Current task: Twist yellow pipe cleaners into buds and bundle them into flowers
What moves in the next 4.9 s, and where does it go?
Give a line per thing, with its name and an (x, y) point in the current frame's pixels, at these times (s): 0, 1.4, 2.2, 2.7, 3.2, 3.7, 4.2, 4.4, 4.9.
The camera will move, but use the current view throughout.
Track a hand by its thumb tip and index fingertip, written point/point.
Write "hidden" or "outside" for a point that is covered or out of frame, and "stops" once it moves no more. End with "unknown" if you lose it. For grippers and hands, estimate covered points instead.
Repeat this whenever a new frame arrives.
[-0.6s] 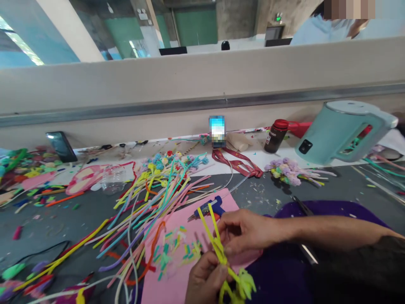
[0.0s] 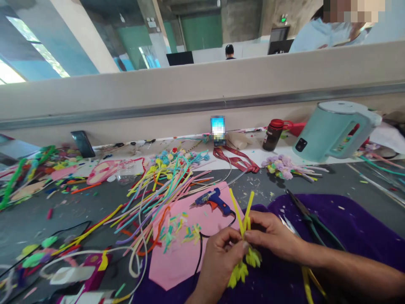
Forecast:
yellow pipe cleaner flower bunch: (244, 241) (245, 235) (244, 228) (244, 229) (249, 236) (247, 234) (250, 240) (251, 236) (249, 235)
left hand: (248, 244)/(243, 250) (249, 237)/(245, 237) (247, 233)/(247, 234) (248, 230)/(245, 235) (252, 237)/(249, 245) (251, 235)/(248, 242) (251, 238)/(249, 248) (254, 242)/(249, 241) (250, 242)/(246, 244)
right hand: (245, 238)/(244, 239) (245, 226)/(249, 231) (246, 222)/(249, 228) (246, 229)/(249, 232) (248, 233)/(246, 232) (248, 233)/(247, 233) (250, 237)/(251, 239) stops

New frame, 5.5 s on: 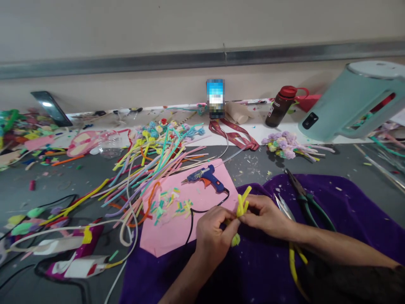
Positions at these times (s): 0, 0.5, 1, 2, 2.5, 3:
yellow pipe cleaner flower bunch: (240, 215) (241, 226) (238, 221) (230, 214) (226, 211) (225, 209)
right hand: (242, 218)/(241, 220) (241, 222)/(245, 221) (244, 216)/(244, 218) (222, 111)/(223, 113) (226, 114)/(226, 114) (231, 107)/(228, 108)

